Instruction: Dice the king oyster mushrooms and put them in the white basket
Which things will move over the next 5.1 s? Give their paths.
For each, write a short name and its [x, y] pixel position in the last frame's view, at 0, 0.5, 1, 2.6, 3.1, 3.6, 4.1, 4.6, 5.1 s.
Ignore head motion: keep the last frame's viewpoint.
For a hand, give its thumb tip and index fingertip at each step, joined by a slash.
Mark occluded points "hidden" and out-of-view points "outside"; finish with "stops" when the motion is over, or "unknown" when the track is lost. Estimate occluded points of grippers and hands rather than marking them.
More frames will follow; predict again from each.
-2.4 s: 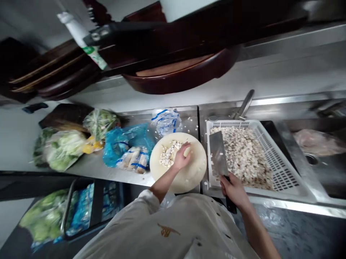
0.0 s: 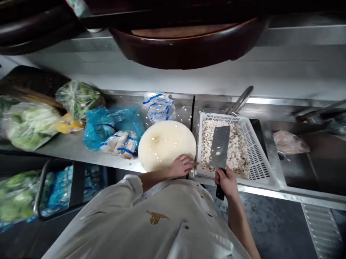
steel cleaver with black handle: [220, 148] [173, 136] [180, 155] hidden [176, 151] [157, 161] [171, 152] [167, 149] [158, 148]
king oyster mushroom: hidden hidden hidden hidden [124, 153] [124, 163] [138, 148] [159, 153] [159, 154]
left hand: [193, 168]/[197, 164] [157, 172]/[156, 155] [162, 167]/[164, 149] [221, 142]/[220, 143] [121, 147]/[118, 144] [123, 143]/[120, 143] [148, 157]/[144, 147] [157, 157]/[158, 148] [158, 156]/[160, 148]
right hand: [216, 167]/[220, 173] [178, 153]/[180, 151] [180, 169]/[185, 175] unknown

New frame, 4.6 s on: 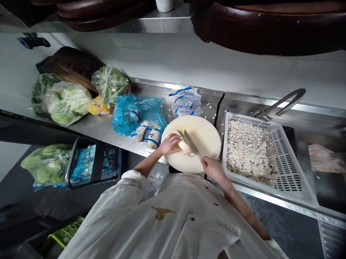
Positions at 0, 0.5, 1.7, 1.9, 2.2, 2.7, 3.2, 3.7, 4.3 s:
steel cleaver with black handle: [192, 144] [184, 142] [184, 140] [185, 140] [182, 138] [180, 138] [181, 138] [205, 141] [205, 140]
left hand: [181, 151]/[182, 142] [182, 150]/[183, 142] [179, 147]/[180, 142] [179, 147]/[180, 142] [179, 147]/[181, 142] [179, 147]/[181, 142] [179, 147]/[180, 142] [180, 146]/[188, 140] [189, 143]/[193, 142]
right hand: [201, 159]/[204, 164] [192, 154]/[195, 159] [189, 154]/[191, 156] [189, 154]/[191, 157] [189, 153]/[192, 155] [188, 153]/[190, 156] [186, 153]/[188, 156] [208, 159]/[208, 160] [209, 157]/[208, 158]

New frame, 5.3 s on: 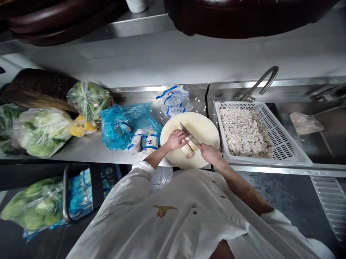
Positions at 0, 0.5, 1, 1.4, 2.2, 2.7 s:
steel cleaver with black handle: [190, 135] [187, 134] [184, 134] [184, 132] [183, 136] [183, 137]
left hand: [188, 141]/[187, 138] [186, 141]/[186, 138] [185, 141]/[186, 138] [185, 141]/[186, 137] [185, 152]/[186, 145] [185, 152]/[185, 145]
right hand: [199, 147]/[201, 150] [196, 145]/[197, 148] [194, 145]/[196, 148] [193, 143]/[194, 147] [193, 149]/[194, 151] [192, 150]/[194, 153]

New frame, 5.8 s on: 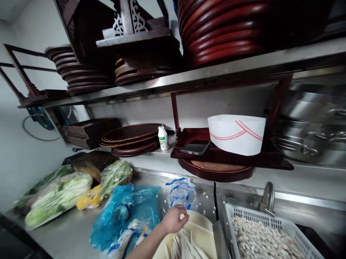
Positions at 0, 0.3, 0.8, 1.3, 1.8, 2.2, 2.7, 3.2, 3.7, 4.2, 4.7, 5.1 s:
steel cleaver with black handle: hidden [227, 253] [227, 256] [213, 252] [206, 255] [213, 250] [204, 247] [221, 249] outside [199, 248] [197, 243] [193, 244]
king oyster mushroom: [185, 247] outside outside [197, 257] outside [192, 255] [190, 257] [191, 252] [190, 256] [190, 257] [188, 258] outside
left hand: [187, 218]/[188, 220] [207, 248]/[204, 234] outside outside/[196, 239] outside/[191, 242] outside/[188, 239] outside/[187, 239] [196, 258]/[192, 239] outside/[192, 242] outside/[187, 243] outside/[184, 244] outside/[181, 245]

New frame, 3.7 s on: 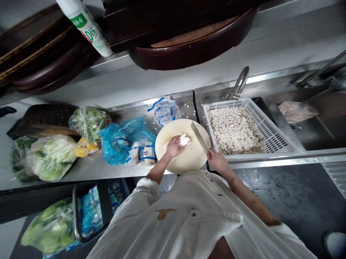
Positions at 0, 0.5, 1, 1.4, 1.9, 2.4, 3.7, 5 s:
steel cleaver with black handle: [200, 138] [186, 136] [184, 135] [182, 136] [178, 139] [175, 141] [169, 146] [168, 150]
king oyster mushroom: [181, 142] [181, 143] [179, 143] [178, 145] stops
left hand: [185, 145]/[181, 136] [184, 149]/[177, 138] [182, 151]/[175, 139] [180, 152]/[174, 140] [178, 155]/[172, 142] [176, 158]/[171, 144] [170, 160]/[169, 151] [169, 162]/[171, 155]
right hand: [208, 153]/[208, 154] [198, 148]/[199, 149] [194, 147]/[196, 148] [191, 147]/[193, 148] [188, 149]/[191, 150] [185, 152]/[188, 151] [178, 158]/[181, 158] [175, 161]/[179, 162]

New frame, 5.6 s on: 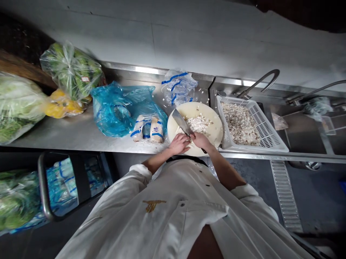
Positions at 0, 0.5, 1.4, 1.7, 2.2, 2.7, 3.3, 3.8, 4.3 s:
left hand: [189, 148]/[191, 143] [183, 141]/[183, 137] [190, 146]/[189, 145] [188, 141]/[185, 134] [186, 145]/[184, 144] [182, 139]/[181, 137] [188, 140]/[187, 136] [187, 138]/[184, 133] [187, 144]/[185, 135]

